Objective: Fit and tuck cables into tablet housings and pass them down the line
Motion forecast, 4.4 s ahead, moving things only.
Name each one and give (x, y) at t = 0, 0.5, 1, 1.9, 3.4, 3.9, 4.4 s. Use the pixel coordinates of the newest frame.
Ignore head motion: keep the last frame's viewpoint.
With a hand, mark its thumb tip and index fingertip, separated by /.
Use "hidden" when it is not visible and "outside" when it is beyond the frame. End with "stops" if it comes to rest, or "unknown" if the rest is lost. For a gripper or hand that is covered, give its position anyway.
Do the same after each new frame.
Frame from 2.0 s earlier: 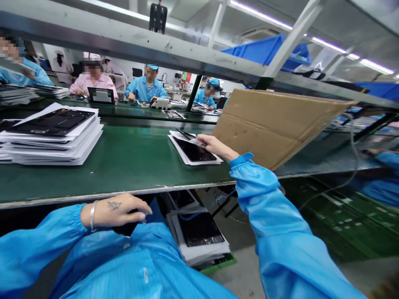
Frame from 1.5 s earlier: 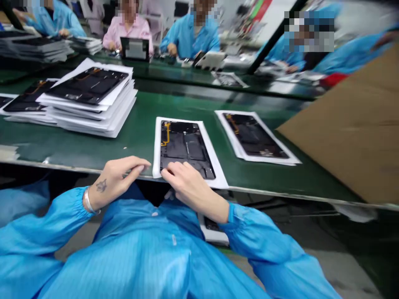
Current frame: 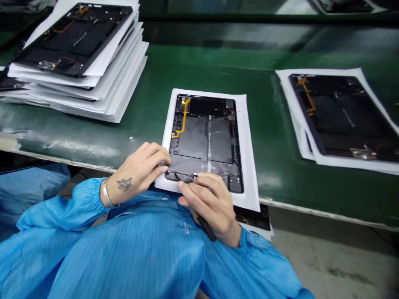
black tweezers: (197, 213) (200, 208) (182, 192) (186, 197) hidden hidden hidden
left hand: (168, 167)/(170, 166) (173, 166)/(170, 170) (173, 172)/(176, 175) (167, 165)/(168, 169) (153, 173)/(164, 163) (172, 178)/(181, 156) (173, 179)/(181, 157)
right hand: (179, 196)/(177, 186) (185, 193)/(182, 180) (183, 173)/(174, 173) (182, 177)/(172, 170) (203, 176)/(180, 161) (199, 178)/(176, 170) (197, 179)/(176, 169)

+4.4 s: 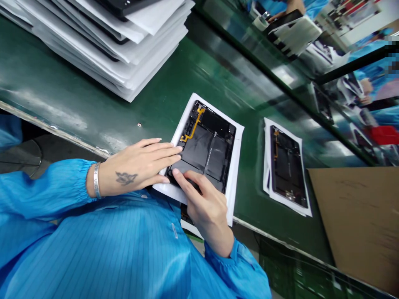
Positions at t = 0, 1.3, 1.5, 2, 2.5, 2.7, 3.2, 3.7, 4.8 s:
black tweezers: hidden hidden hidden hidden (246, 258) (210, 240) (217, 238) (222, 202) (228, 237)
left hand: (169, 178)/(181, 158) (181, 187)/(191, 165) (183, 190)/(194, 167) (180, 188)/(192, 165) (171, 188)/(185, 183) (171, 187)/(184, 180) (175, 189)/(187, 182) (186, 201)/(195, 183) (191, 195)/(197, 186)
right hand: (190, 184)/(173, 169) (189, 192)/(180, 183) (204, 193)/(187, 182) (194, 190)/(181, 179) (228, 249)/(214, 207) (190, 213)/(195, 203) (204, 211)/(208, 205) (203, 190)/(195, 188) (209, 211)/(201, 205)

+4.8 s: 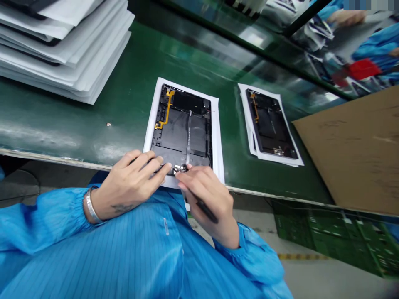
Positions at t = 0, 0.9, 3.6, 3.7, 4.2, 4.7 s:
black tablet housing on white sheet: (184, 130) (192, 131) outside stops
black tweezers: (199, 201) (234, 184) (215, 157) (213, 164) (269, 134) hidden
left hand: (163, 174)/(168, 164) (171, 107)/(165, 102) (133, 148)/(148, 130) (130, 143)/(144, 129) (123, 141)/(134, 123) (119, 141)/(135, 126)
right hand: (180, 184)/(171, 180) (215, 169)/(201, 165) (217, 153)/(211, 153) (215, 151)/(211, 155) (257, 132)/(260, 125) (273, 157)/(268, 155)

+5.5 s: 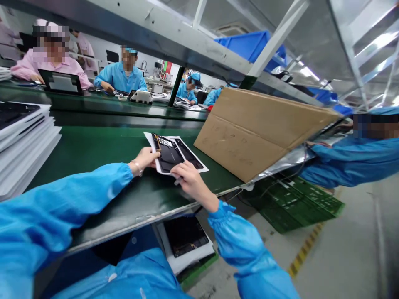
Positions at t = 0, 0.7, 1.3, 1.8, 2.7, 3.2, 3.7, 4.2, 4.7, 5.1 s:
black tablet housing on white sheet: (168, 154) (108, 186) stops
black tweezers: hidden (101, 233) (94, 256) (89, 251) (80, 242) (82, 238) (75, 253) (73, 260) (84, 217) hidden
left hand: (163, 152)/(161, 155) (58, 215)/(67, 208) (58, 239)/(67, 238) (69, 223)/(66, 233) (60, 224)/(63, 227) (61, 225)/(65, 224) (53, 234)/(60, 234) (36, 245)/(52, 228) (57, 241)/(65, 222) (65, 239)/(74, 210)
right hand: (176, 174)/(171, 177) (84, 239)/(75, 234) (86, 250)/(76, 238) (87, 231)/(67, 229) (79, 225)/(68, 236) (79, 222)/(70, 235) (76, 228)/(66, 231) (69, 238)/(65, 237) (75, 226)/(78, 208) (88, 223)/(74, 221)

